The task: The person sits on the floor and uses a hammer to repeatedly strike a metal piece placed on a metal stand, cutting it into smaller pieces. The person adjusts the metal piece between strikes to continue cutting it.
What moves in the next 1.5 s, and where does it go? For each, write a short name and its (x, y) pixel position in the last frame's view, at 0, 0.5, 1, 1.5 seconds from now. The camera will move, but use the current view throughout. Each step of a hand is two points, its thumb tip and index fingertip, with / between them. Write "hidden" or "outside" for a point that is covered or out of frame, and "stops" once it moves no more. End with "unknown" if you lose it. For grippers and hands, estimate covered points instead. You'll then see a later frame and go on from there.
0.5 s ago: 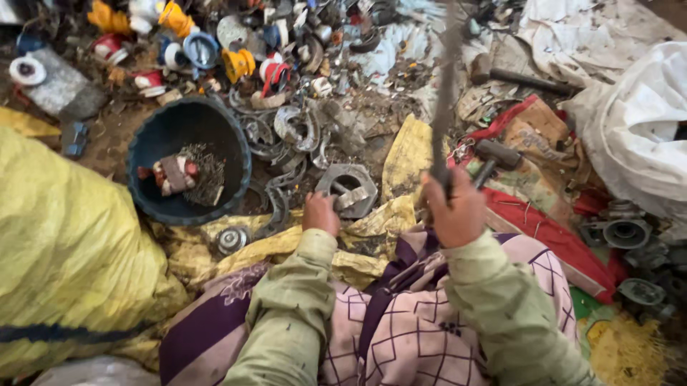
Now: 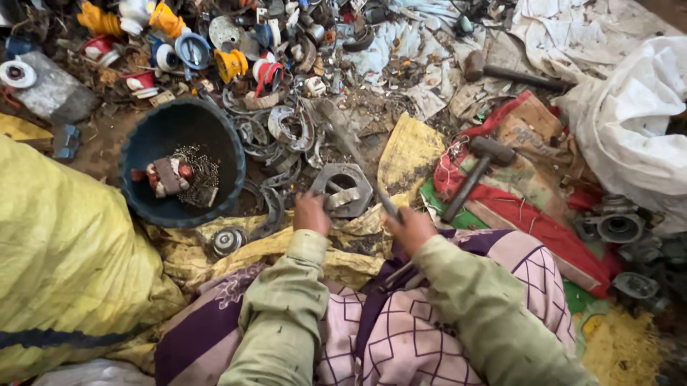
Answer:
long metal cutting blade: (360, 161) (352, 172) (405, 139) (496, 82)
right hand: (382, 216)/(394, 217) (375, 219)/(390, 228) (396, 204)/(402, 207) (430, 177)/(424, 182)

